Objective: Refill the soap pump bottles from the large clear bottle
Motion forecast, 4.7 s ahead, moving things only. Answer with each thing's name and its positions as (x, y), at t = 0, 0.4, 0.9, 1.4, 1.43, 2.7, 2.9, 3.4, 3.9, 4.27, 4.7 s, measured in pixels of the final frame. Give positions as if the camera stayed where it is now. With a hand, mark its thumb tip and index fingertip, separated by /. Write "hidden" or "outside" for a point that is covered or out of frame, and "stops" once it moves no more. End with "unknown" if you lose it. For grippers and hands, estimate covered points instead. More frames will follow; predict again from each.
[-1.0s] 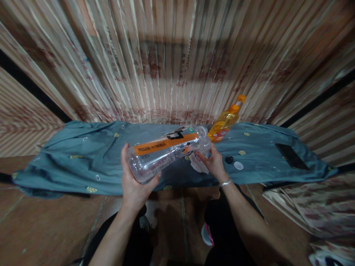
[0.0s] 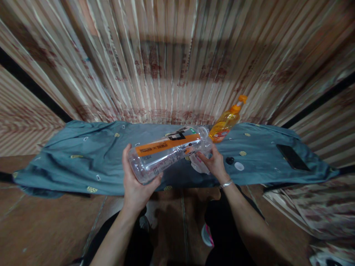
left hand: (160, 170)/(130, 145) (160, 170)/(129, 144) (160, 170)/(129, 144) (159, 170)/(129, 144) (159, 170)/(129, 144) (161, 170)/(127, 143) (162, 170)/(127, 143) (164, 171)/(127, 142) (163, 172)/(123, 142) (162, 169)/(130, 148) (162, 169)/(129, 149)

